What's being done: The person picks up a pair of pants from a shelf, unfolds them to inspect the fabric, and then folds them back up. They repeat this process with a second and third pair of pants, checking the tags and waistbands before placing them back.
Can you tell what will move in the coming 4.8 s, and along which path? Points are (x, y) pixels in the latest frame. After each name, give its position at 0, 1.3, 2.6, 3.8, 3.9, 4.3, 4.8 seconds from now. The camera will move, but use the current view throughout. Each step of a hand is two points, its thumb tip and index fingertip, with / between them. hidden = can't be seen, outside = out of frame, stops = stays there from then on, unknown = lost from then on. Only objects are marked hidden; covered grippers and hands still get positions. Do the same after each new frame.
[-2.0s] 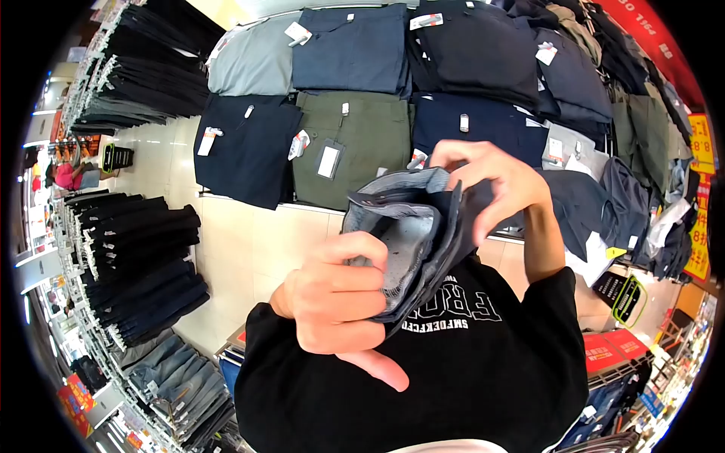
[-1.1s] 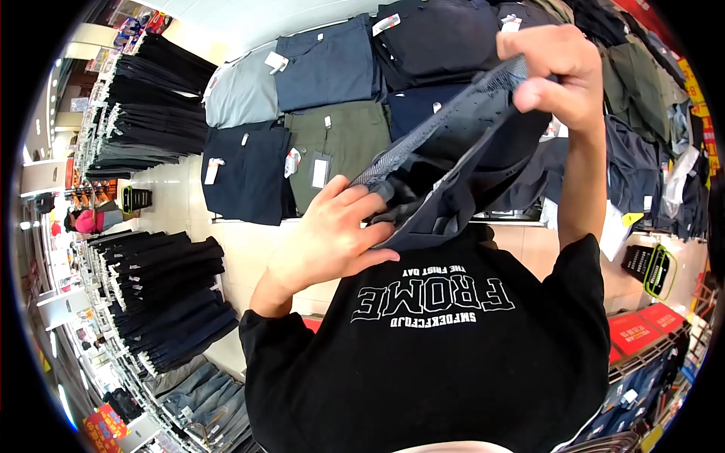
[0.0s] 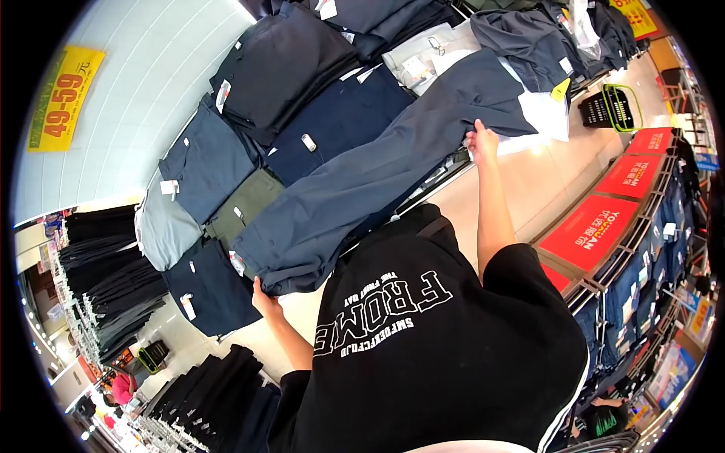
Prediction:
slate gray-blue trousers: (379, 170) (357, 170) (361, 161) (331, 193) (290, 181) (284, 149) (315, 167)
left hand: (256, 277)/(262, 277) (255, 276)/(264, 277) (254, 276)/(265, 278) (173, 292)/(174, 292) (127, 284)/(131, 284) (170, 277)/(176, 277) (239, 272)/(243, 277)
right hand: (477, 117)/(474, 130) (399, 89)/(404, 100) (489, 76)/(491, 80) (526, 17)/(528, 21) outside (496, 16)/(508, 19) (490, 72)/(497, 77)

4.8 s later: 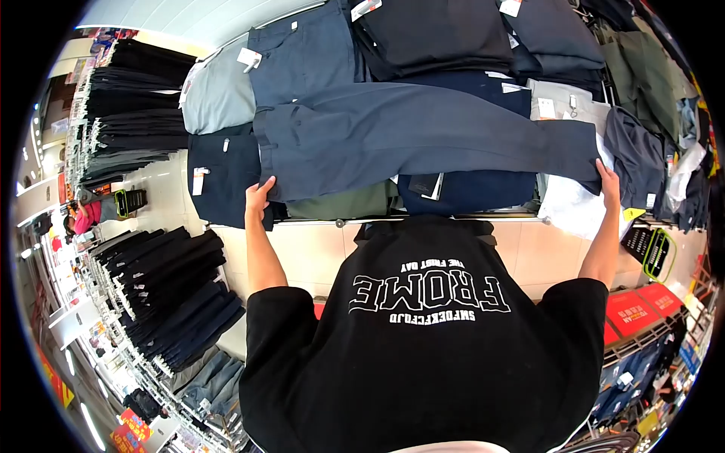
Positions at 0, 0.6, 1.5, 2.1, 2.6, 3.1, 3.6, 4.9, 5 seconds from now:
slate gray-blue trousers: (413, 130) (445, 132) (481, 137) (507, 141) (473, 130) (469, 135) (457, 156) (491, 166) (503, 165)
left hand: (274, 177)/(273, 184) (267, 160)/(256, 159) (435, 128)/(434, 115) (450, 86)/(447, 83) (489, 177)/(490, 150) (480, 178)/(484, 174) (463, 204)/(465, 201) (518, 140)/(511, 132) (525, 137)/(517, 137)
right hand: (598, 160)/(597, 166) (608, 165)/(603, 164) (645, 160)/(634, 162) (674, 139)/(663, 140) (620, 121)/(614, 119) (620, 156)/(621, 166) (562, 176)/(555, 175) (606, 184)/(601, 182) (622, 190)/(620, 186)

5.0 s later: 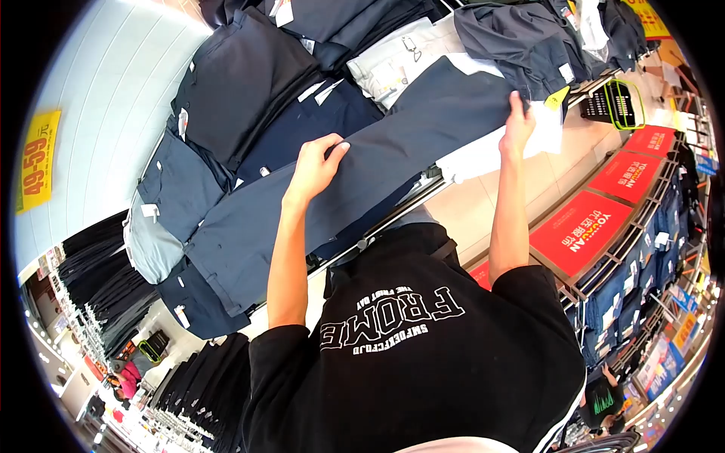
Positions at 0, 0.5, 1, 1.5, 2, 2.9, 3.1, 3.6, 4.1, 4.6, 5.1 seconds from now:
slate gray-blue trousers: (351, 181) (343, 173) (343, 173) (334, 188) (316, 194) (329, 181) (331, 181) (330, 183) (333, 179) (305, 197) (302, 197)
left hand: (347, 145)/(343, 148) (328, 134)/(321, 138) (319, 132)/(314, 136) (296, 165)/(283, 158) (271, 262)/(261, 267) (275, 265)/(272, 273) (278, 263)/(274, 271) (280, 261)/(280, 268) (283, 262)/(284, 268) stops
right hand: (514, 93)/(511, 90) (478, 67)/(475, 72) (469, 95)/(475, 88) (522, 111)/(517, 110) (482, 133)/(497, 144) (478, 90)/(490, 94) (476, 94)/(489, 95) (466, 91)/(470, 84) (472, 98)/(476, 92) (473, 107)/(480, 96) (475, 105)/(485, 98)

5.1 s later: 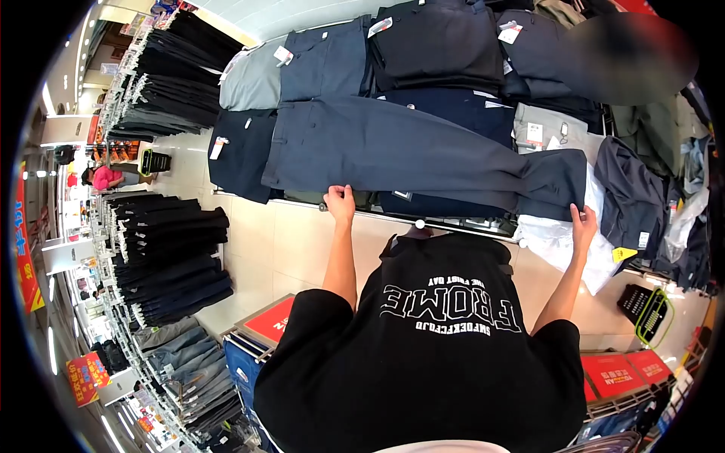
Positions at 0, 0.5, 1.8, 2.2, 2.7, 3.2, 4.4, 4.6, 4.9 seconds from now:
slate gray-blue trousers: (413, 153) (405, 148) (390, 147) (430, 168) (447, 158) (429, 159) (395, 148) stops
left hand: (348, 186)/(343, 190) (289, 139)/(283, 141) (285, 108)/(279, 106) (293, 120)/(287, 120) (398, 155)/(392, 147) (287, 170)/(280, 168) (286, 195)/(284, 186) (287, 190)/(285, 183) (284, 180)/(282, 174)
right hand: (573, 206)/(582, 208) (574, 204)/(578, 206) (577, 207)/(578, 216) (570, 209)/(578, 211) (596, 210)/(597, 201) (590, 235)/(587, 229) (601, 220)/(593, 221) stops

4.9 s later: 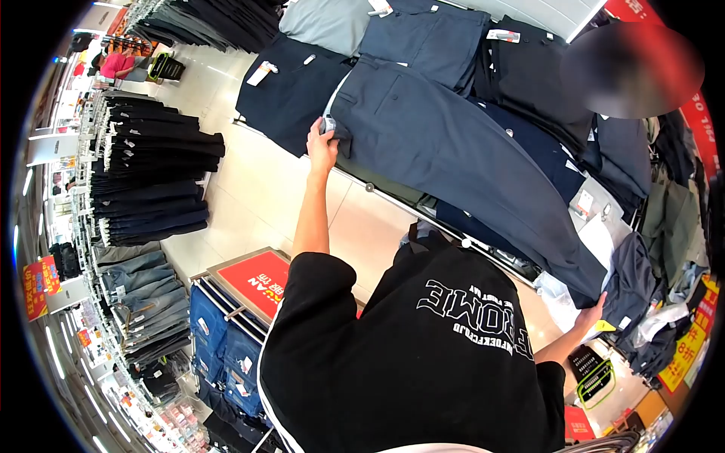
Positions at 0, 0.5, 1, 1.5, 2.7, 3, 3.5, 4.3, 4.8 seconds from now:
slate gray-blue trousers: (470, 156) (467, 158) (483, 167) (517, 140) (513, 178) (548, 194) (567, 211) (561, 217) (560, 213)
left hand: (334, 140)/(333, 133) (334, 137)/(327, 133) (290, 104)/(281, 108) (243, 26)/(245, 31) (385, 112)/(371, 107) (524, 172)/(526, 142) (561, 197)/(572, 171) (561, 243)/(582, 224) (585, 267)/(597, 247)
right hand: (606, 294)/(598, 291) (606, 299)/(598, 294) (635, 298)/(629, 292) (678, 254)/(672, 250) (610, 275)/(605, 280) (600, 278)/(600, 283) (604, 266)/(607, 277) (603, 264)/(598, 279) (599, 273)/(594, 275)

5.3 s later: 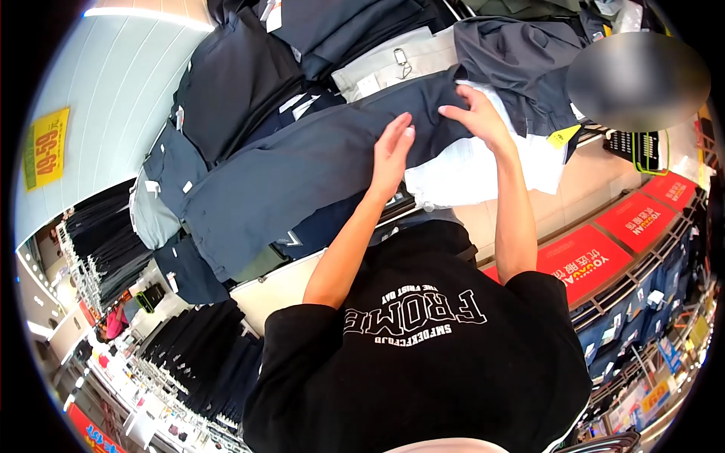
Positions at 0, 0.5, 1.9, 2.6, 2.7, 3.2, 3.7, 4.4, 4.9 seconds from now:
slate gray-blue trousers: (328, 159) (288, 171) (266, 192) (311, 182) (318, 167) (290, 184) (276, 196) (162, 236) (293, 173)
left hand: (408, 130)/(408, 115) (283, 212)/(293, 203) (254, 194)/(262, 178) (280, 234)/(288, 233) (263, 244)/(271, 238) (220, 261)/(231, 258) (201, 259)/(204, 252) (109, 310)/(111, 304) (221, 267)/(226, 264)
right hand: (443, 110)/(452, 96) (359, 167)/(360, 145) (527, 27)/outside (505, 134)/(503, 123) (501, 138)/(504, 129) (493, 139)/(504, 141) (516, 116)/(511, 110) outside (471, 113)/(475, 120)

